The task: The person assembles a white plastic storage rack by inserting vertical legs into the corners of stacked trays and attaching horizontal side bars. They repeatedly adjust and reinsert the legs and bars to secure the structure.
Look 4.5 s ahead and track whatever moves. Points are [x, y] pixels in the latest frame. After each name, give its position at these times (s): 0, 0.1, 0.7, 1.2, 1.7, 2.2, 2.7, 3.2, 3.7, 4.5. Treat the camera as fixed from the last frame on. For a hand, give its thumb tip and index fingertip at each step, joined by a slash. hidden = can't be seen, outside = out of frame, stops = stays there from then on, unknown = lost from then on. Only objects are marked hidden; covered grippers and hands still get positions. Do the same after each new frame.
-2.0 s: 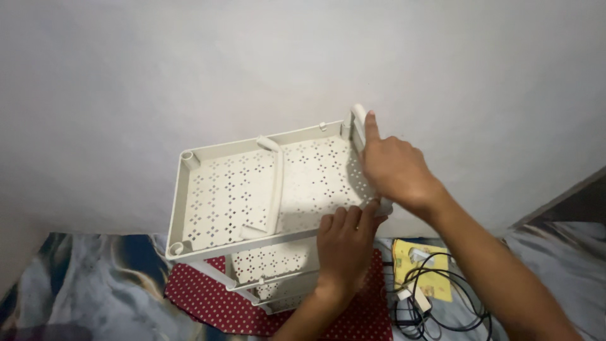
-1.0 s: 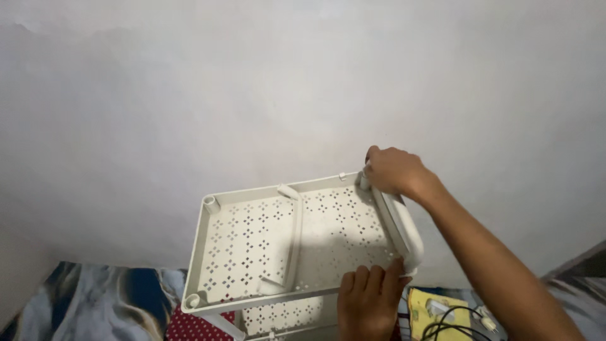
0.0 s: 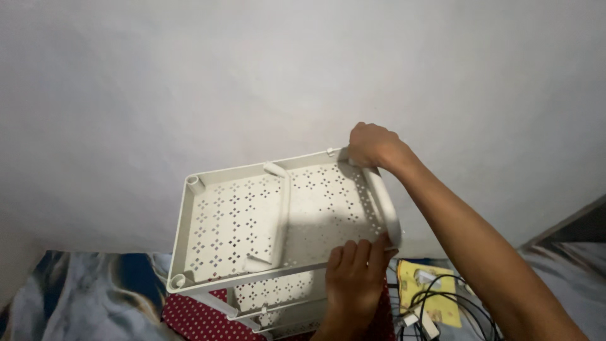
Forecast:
white plastic U-shaped handle: [380, 192] [379, 195] [379, 195] [361, 188] stops
white plastic U-shaped handle: [283, 216] [283, 216] [283, 216] [272, 221] [193, 223] [170, 242] [169, 248] [171, 251] [183, 234] [175, 243]
white perforated plastic tray: [279, 220] [278, 224] [280, 220] [274, 223] [287, 230] [288, 234] [293, 235] [290, 231] [282, 226] [286, 229]
left hand: [390, 250]/[381, 236] [390, 249]/[380, 233] [395, 261]/[379, 237] [216, 294]/[189, 281] [175, 305]/[153, 285] [171, 303]/[160, 287] [174, 307]/[164, 293] [169, 308]/[163, 296] [174, 304]/[168, 290] [175, 311]/[169, 296]
right hand: [356, 156]/[364, 146] [347, 148]/[362, 145] [341, 130]/[362, 136] [290, 250]/[264, 242] [181, 271]/[192, 238] [161, 293]/[179, 260] [172, 288]/[181, 260] [192, 289]/[171, 264] [194, 193]/[185, 193] [182, 194]/[173, 198]

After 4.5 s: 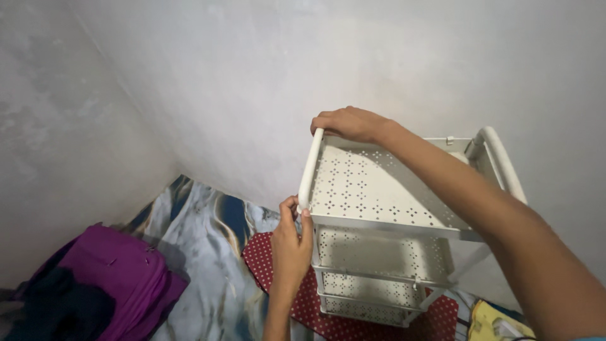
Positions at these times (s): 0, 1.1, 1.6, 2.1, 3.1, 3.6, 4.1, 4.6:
white plastic U-shaped handle: [505, 169] [505, 169] [505, 169] [512, 165] [501, 178] [499, 183] [487, 189] [487, 184]
white plastic U-shaped handle: [311, 167] [312, 153] stops
white perforated plastic tray: [398, 188] [395, 180] [395, 180] [396, 178] [402, 181] [389, 186] [384, 181] [385, 177]
white tiered plastic storage rack: [374, 275] [374, 275] [374, 275] [373, 257] [373, 261] [363, 264] [364, 251] [358, 247]
left hand: [304, 210]/[299, 201] [313, 232]/[291, 212] [375, 261]/[372, 232] [458, 246]/[454, 219] [484, 255]/[476, 236] [427, 237]/[437, 234] [410, 245]/[415, 245] [414, 236]/[419, 232]
right hand: [324, 134]/[316, 135] [375, 193]/[359, 163] [428, 279]/[425, 248] [511, 203]/[518, 187] [484, 149]/[487, 130] [484, 145]/[479, 143] [483, 146]/[478, 139] [479, 140]/[477, 135]

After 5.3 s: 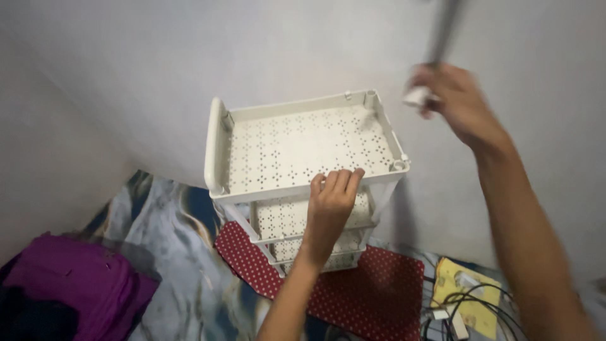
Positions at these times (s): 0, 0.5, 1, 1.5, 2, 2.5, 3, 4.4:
white plastic U-shaped handle: [437, 57] [397, 290] [398, 309] [381, 293] stops
white plastic U-shaped handle: [213, 144] [213, 144] [213, 144] [213, 144] [208, 134] [202, 154] [189, 160] [198, 152]
left hand: [345, 186]/[357, 171] [352, 238]/[365, 219] [325, 248]/[328, 224] [252, 216]/[223, 206] [222, 184]/[204, 161] [227, 203]/[219, 181] [225, 199]/[217, 183] [236, 192]/[220, 186]
right hand: [423, 74]/[413, 84] [387, 299]/[388, 300] [386, 321]/[391, 326] [339, 272]/[330, 274] [206, 180]/[219, 164] [213, 198]/[224, 191] [193, 191]/[214, 157] [218, 204]/[230, 190]

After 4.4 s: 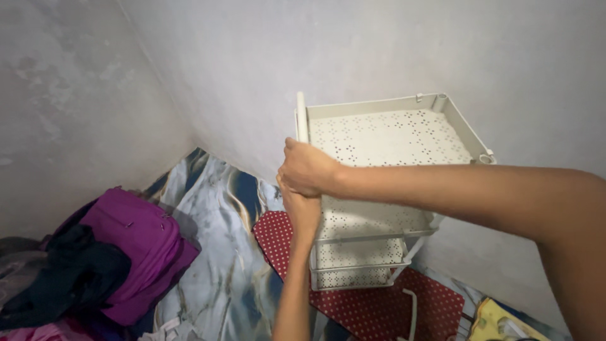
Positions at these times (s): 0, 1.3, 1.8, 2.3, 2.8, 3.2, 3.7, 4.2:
white plastic U-shaped handle: [302, 128] [562, 269] [413, 321] [404, 318] stops
left hand: [315, 176]/[299, 167] [313, 206]/[288, 179] [316, 230]/[298, 209] [304, 232]/[292, 216] [464, 204]/[445, 181] [473, 190]/[469, 200] [477, 187]/[470, 201] [371, 223]/[367, 216]
right hand: [296, 183]/[310, 173] outside [413, 338]/[420, 339] [415, 329]/[420, 324] [504, 166]/[498, 149] [482, 168]/[478, 153] [481, 166]/[480, 160] [480, 164]/[470, 157]

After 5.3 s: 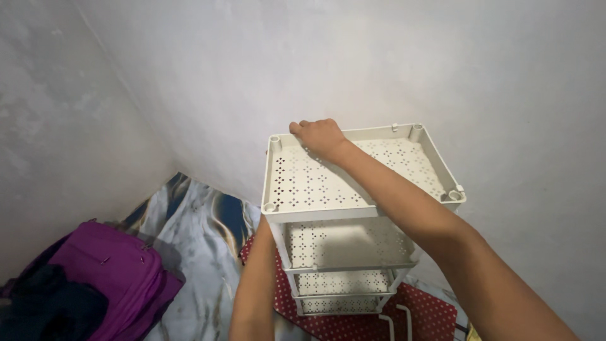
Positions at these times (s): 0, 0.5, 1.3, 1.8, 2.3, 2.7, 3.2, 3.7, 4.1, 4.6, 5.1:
white perforated plastic tray: [358, 172] [339, 169] [417, 154] [593, 228] outside outside [464, 335] [450, 329] [420, 331] stops
white plastic leg tube: [443, 239] [443, 239] [443, 239] [443, 239] [443, 239] [443, 239] [443, 239] [443, 239] [443, 239] [421, 231] [396, 195]
left hand: [276, 158]/[277, 148] [278, 158]/[278, 148] [392, 171]/[356, 125] [559, 260]/[534, 199] [445, 283]/[443, 257] [415, 274]/[410, 256] [401, 281]/[397, 269] [395, 283]/[394, 270] [394, 278]/[391, 258] [397, 273]/[394, 259] [378, 269]/[371, 254]
right hand: [307, 139]/[301, 131] [301, 116]/[293, 109] [456, 74]/[456, 78] outside outside outside outside outside [460, 274]/[451, 262] [409, 230]/[408, 234] [384, 203]/[377, 212]

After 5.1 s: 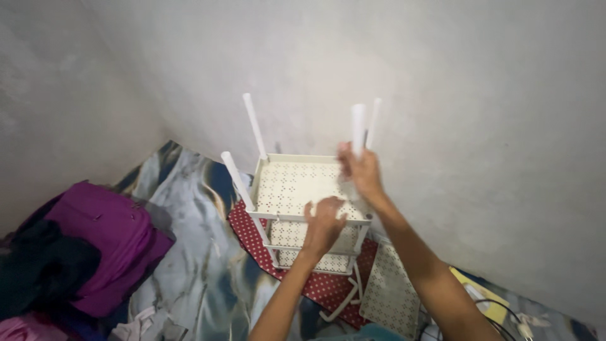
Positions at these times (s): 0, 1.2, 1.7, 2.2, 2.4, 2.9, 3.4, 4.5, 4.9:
white plastic leg tube: [358, 142] [217, 121] [243, 125] [250, 127] [247, 127] [249, 128] [251, 121] [248, 119] [246, 112]
white plastic leg tube: [238, 181] [227, 120] [251, 126] [256, 127] [255, 126] [257, 122] [255, 122] [254, 126] [253, 118]
left hand: [342, 216]/[335, 202] [256, 208]/[238, 200] [294, 208]/[281, 186] [295, 212]/[284, 189] stops
right hand: [345, 149]/[339, 158] [217, 128]/[220, 125] [233, 133]/[248, 125] [241, 129]/[244, 126] [241, 129]/[243, 125] [252, 116]/[246, 129] [250, 115]/[246, 127] [246, 121]/[250, 127] [240, 123]/[249, 125]

